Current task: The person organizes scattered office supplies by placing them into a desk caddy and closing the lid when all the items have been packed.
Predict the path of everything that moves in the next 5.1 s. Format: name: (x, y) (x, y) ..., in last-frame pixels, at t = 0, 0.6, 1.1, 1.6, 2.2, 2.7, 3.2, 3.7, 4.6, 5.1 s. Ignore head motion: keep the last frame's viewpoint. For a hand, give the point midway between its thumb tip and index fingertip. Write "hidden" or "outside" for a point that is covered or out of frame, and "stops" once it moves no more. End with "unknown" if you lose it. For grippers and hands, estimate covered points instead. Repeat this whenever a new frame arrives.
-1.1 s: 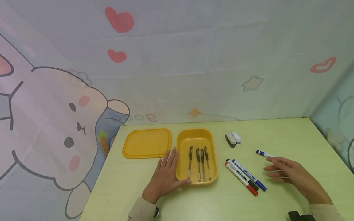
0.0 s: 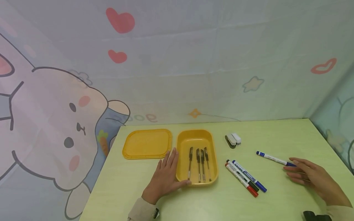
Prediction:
blue-capped whiteboard marker: (277, 160) (277, 160) (277, 160) (275, 160) (276, 157) (277, 157) (275, 154) (269, 151) (251, 145) (239, 145)
right hand: (282, 156) (284, 159) (280, 161) (280, 162) (280, 159) (282, 155) (280, 149) (274, 144) (255, 135) (241, 133)

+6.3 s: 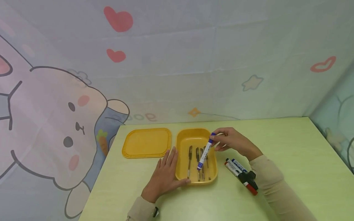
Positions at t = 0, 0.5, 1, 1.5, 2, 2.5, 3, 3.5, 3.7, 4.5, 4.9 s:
blue-capped whiteboard marker: (206, 151) (196, 157) (190, 161) (183, 163) stops
right hand: (207, 137) (196, 141) (189, 145) (188, 148) (195, 147) (210, 146) (223, 148) (236, 153) (240, 156) (255, 169) (257, 170)

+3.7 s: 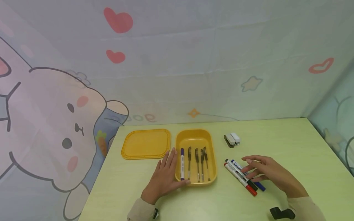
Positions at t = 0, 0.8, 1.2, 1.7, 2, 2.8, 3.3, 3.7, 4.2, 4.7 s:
blue-capped whiteboard marker: (248, 175) (248, 175) (248, 173) (248, 171) (252, 171) (251, 171) (251, 170) (254, 169) (257, 166) (255, 156)
right hand: (239, 156) (254, 169) (256, 170) (260, 170) (263, 172) (259, 176) (260, 176) (262, 170) (265, 162) (263, 151)

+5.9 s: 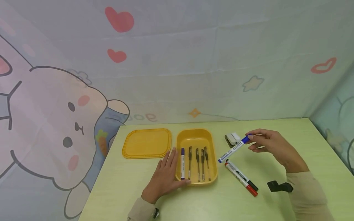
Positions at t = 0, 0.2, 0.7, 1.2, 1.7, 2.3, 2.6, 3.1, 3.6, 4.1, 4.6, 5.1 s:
blue-capped whiteboard marker: (236, 149) (231, 148) (223, 148) (212, 151) (202, 154) (196, 159) (193, 161) (189, 163) (186, 165) stops
right hand: (242, 135) (238, 134) (228, 134) (216, 135) (205, 138) (198, 141) (195, 143) (190, 147) (194, 147) (209, 145) (222, 147) (231, 152)

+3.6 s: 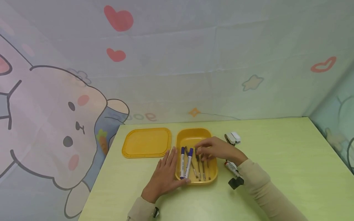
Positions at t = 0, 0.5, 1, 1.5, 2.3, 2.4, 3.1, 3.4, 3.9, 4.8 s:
black-capped whiteboard marker: (236, 168) (236, 168) (236, 168) (236, 168) (236, 168) (236, 168) (236, 168) (242, 173) (242, 174) (244, 171)
right hand: (193, 147) (209, 144) (222, 147) (231, 151) (241, 161) (242, 163) (247, 169) (249, 169) (252, 168) (257, 168)

